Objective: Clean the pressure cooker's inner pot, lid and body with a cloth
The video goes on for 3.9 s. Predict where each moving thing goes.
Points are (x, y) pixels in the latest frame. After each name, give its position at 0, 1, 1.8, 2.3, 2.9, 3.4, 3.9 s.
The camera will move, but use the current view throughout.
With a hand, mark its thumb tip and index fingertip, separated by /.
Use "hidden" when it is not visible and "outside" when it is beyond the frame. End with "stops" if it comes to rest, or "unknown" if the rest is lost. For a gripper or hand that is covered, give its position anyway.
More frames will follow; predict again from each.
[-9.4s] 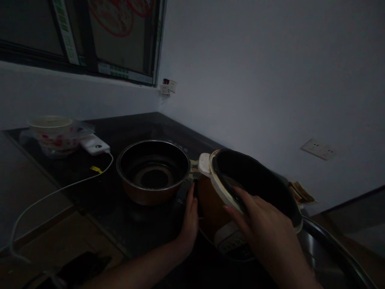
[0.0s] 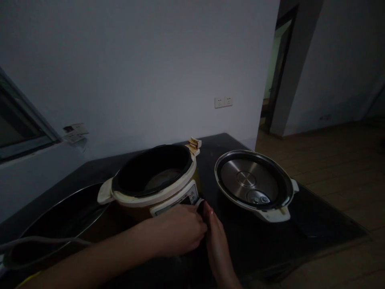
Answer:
dark cleaning cloth: (200, 207) (201, 193) (199, 193) (198, 173) (195, 184) (203, 192) (200, 191)
left hand: (201, 239)/(203, 237) (182, 178)/(175, 183) (173, 182)/(165, 185) (160, 190)/(159, 188) (147, 196)/(150, 193) (138, 198)/(146, 198) (180, 186)/(174, 187)
right hand: (212, 210)/(204, 201) (201, 199)/(203, 189) (196, 196)/(200, 190) (199, 173)/(200, 166) (189, 192)/(199, 179) (202, 190)/(203, 185) (202, 183)/(204, 174)

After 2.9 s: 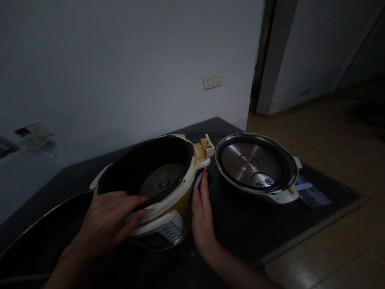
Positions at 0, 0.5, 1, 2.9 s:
dark cleaning cloth: (199, 180) (207, 184) (205, 185) (207, 174)
left hand: (143, 208)/(147, 203) (131, 213)/(143, 210) (183, 188)/(176, 189) unknown
right hand: (194, 191)/(202, 172) (207, 183)/(205, 177) (206, 177)/(205, 166) (203, 193)/(207, 173)

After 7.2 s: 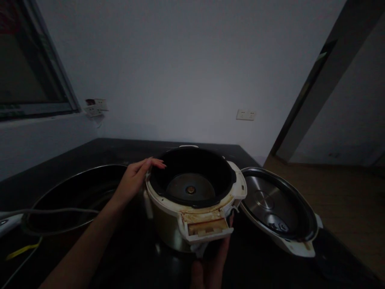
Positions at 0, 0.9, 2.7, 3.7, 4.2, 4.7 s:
gold and white pressure cooker body: (191, 199) (186, 192) (190, 190) (191, 183) stops
dark cleaning cloth: (205, 249) hidden (233, 198) (228, 196) (225, 195) (247, 234)
left hand: (154, 160)/(163, 168) (145, 163)/(155, 181) (179, 215)/(185, 182) (208, 199)/(205, 179) (210, 201)/(209, 175) (235, 258)/(259, 255)
right hand: (196, 258)/(228, 225) (197, 217)/(231, 194) (237, 188)/(240, 177) (233, 169)/(228, 165) (227, 194)/(230, 184) (251, 245)/(254, 219)

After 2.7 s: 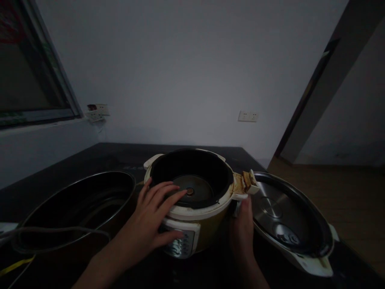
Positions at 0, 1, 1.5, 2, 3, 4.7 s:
gold and white pressure cooker body: (191, 201) (193, 193) (193, 197) (194, 199) stops
copper-colored inner pot with black lining: (78, 217) (78, 217) (78, 217) (78, 217) (78, 217) (95, 215)
dark cleaning cloth: (238, 209) (232, 205) (230, 204) (255, 252) (271, 280) hidden
left hand: (180, 230)/(186, 193) (211, 211)/(207, 189) (213, 213)/(211, 185) (243, 285)/(272, 283) outside (32, 214)/(35, 204)
right hand: (243, 198)/(245, 185) (237, 175)/(231, 170) (232, 204)/(234, 192) (261, 263)/(262, 232) outside/(282, 287) unknown

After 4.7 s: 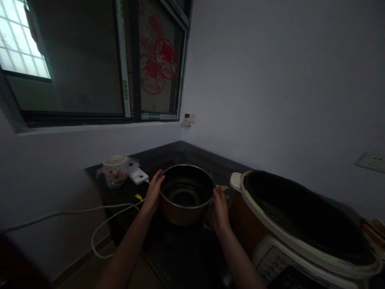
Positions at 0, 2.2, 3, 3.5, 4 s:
copper-colored inner pot with black lining: (186, 194) (329, 186) (313, 201) (304, 204) (300, 207)
left hand: (165, 175)/(164, 169) (292, 152)/(294, 133) (280, 174)/(283, 160) (273, 185)/(277, 174) (269, 191)/(270, 176)

